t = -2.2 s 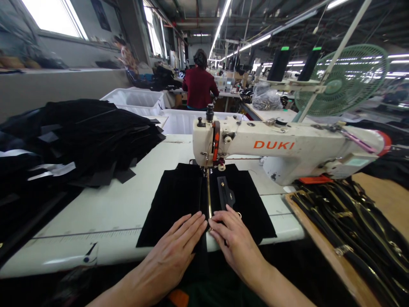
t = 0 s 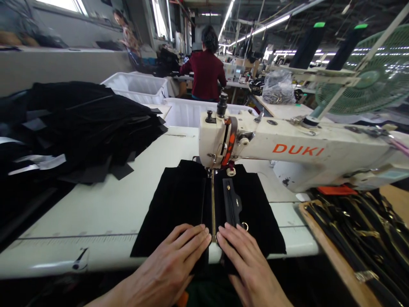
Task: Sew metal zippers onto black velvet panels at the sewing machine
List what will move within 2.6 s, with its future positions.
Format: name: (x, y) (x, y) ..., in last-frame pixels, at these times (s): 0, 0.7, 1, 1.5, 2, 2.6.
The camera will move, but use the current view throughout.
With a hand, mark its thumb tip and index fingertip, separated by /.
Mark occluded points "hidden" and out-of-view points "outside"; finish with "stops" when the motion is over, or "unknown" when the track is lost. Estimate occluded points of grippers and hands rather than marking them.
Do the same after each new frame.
black velvet panel with zipper and leather trim: (208, 210) (209, 209) (210, 209) (209, 208) (213, 213) (199, 202)
left hand: (184, 263)/(216, 240) (182, 264)/(214, 241) (184, 262)/(213, 247) (189, 265)/(214, 248) (215, 235)/(224, 206) (179, 218)/(186, 203)
right hand: (233, 263)/(216, 236) (229, 256)/(218, 239) (234, 257)/(218, 245) (236, 262)/(221, 257) (227, 202)/(222, 188) (222, 203)/(220, 190)

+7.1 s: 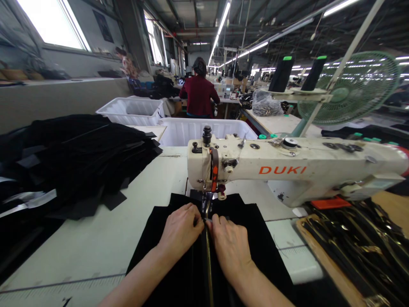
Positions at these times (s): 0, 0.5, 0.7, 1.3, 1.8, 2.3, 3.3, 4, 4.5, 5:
black velvet panel with zipper and leather trim: (207, 251) (208, 253) (208, 253) (208, 253) (207, 252) (209, 253) (209, 252) (208, 251) (209, 255) (213, 238)
pink-handled metal snips: (210, 222) (210, 221) (210, 221) (209, 220) (207, 220) (208, 219) (208, 220) (208, 219) (210, 220) (405, 160)
left hand: (198, 220)/(198, 224) (196, 218)/(199, 221) (196, 218)/(200, 221) (198, 221)/(200, 225) (194, 216)/(198, 218) (198, 221)/(201, 224) (195, 219)/(197, 222) (198, 223)/(200, 228) (206, 243)/(210, 222) (201, 241)/(212, 225)
right hand: (212, 222)/(214, 228) (211, 224)/(216, 230) (211, 223)/(216, 229) (212, 222)/(213, 228) (208, 222)/(214, 228) (209, 222)/(212, 227) (208, 222)/(214, 227) (210, 221)/(213, 227) (211, 222)/(215, 225) outside

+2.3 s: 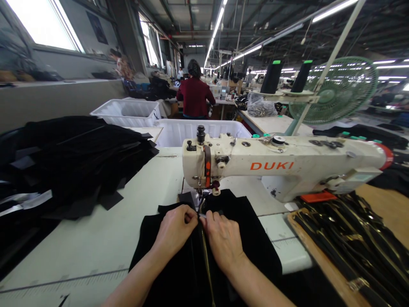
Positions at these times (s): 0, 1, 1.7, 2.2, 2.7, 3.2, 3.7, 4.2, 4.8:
black velvet panel with zipper and leather trim: (204, 247) (205, 247) (204, 246) (204, 249) (209, 234) (204, 243) (200, 224) (201, 219) (201, 216)
pink-handled metal snips: (203, 216) (203, 216) (203, 216) (206, 216) (372, 154) (366, 166) stops
left hand: (194, 217)/(197, 221) (191, 216)/(193, 219) (194, 220)/(195, 224) (202, 238)/(206, 218) (197, 237)/(208, 221) (201, 243)/(211, 223) (194, 224)/(193, 202) (195, 222)/(201, 206) (198, 221)/(204, 202)
right hand: (205, 218)/(207, 223) (204, 219)/(209, 223) (205, 217)/(208, 223) (207, 218)/(211, 221) (393, 144)/(392, 154) (206, 225)/(194, 215) (208, 214)/(200, 205) stops

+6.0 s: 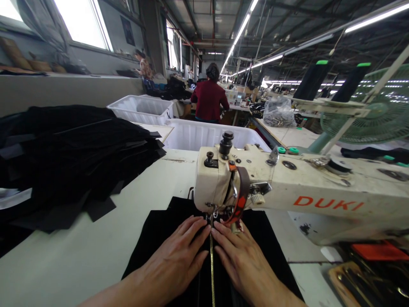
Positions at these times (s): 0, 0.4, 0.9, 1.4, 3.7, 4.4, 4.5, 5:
black velvet panel with zipper and leather trim: (210, 254) (210, 255) (212, 267) (211, 301) (206, 252) (196, 220) (195, 218) (197, 216)
left hand: (204, 250)/(215, 229) (206, 249)/(214, 228) (205, 247)/(214, 228) outside outside/(217, 293) (197, 285)/(211, 237) (199, 276)/(212, 232) (201, 266)/(214, 232)
right hand: (219, 246)/(208, 230) (221, 245)/(209, 230) (231, 212)/(229, 224) outside (211, 288)/(207, 286) (213, 239)/(206, 238) (213, 235)/(206, 231) (219, 233)/(215, 217)

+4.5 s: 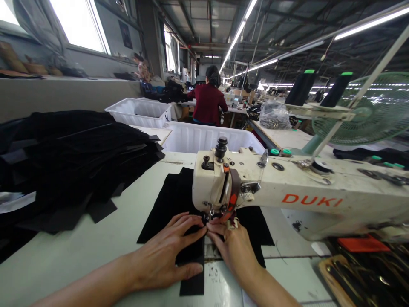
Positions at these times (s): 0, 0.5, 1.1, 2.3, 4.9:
black velvet panel with zipper and leather trim: (194, 217) (196, 214) (195, 214) (195, 215) (116, 259)
left hand: (198, 271)/(209, 230) (200, 262)/(211, 230) (201, 246)/(212, 231) (200, 240)/(211, 227) (120, 306)/(137, 274)
right hand: (211, 233)/(205, 229) (216, 231)/(213, 217) (216, 214)/(214, 211) (213, 226)/(208, 223) outside

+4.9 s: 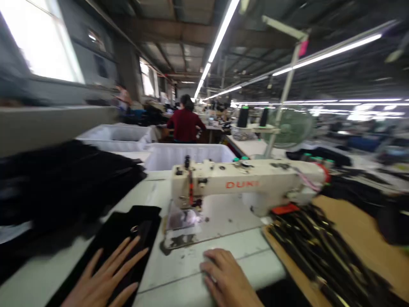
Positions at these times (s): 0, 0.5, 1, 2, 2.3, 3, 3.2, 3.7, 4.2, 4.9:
black velvet panel with zipper and leather trim: (115, 256) (167, 216) (167, 216) (156, 259) (158, 252) (159, 248) (159, 249) (159, 244) (158, 241) (159, 238)
gold metal zipper on black tape: hidden (316, 238) (220, 232) (191, 258) (191, 255) (191, 251) (190, 251) (190, 248) (190, 245) (192, 243)
right hand: (212, 272)/(204, 264) (316, 229)/(320, 236) (228, 242)/(220, 242) (191, 248)/(185, 236) (192, 250)/(186, 236) (189, 249)/(185, 234) (191, 248)/(185, 235) (192, 233)/(184, 223) (192, 228)/(186, 218) (195, 227)/(187, 217)

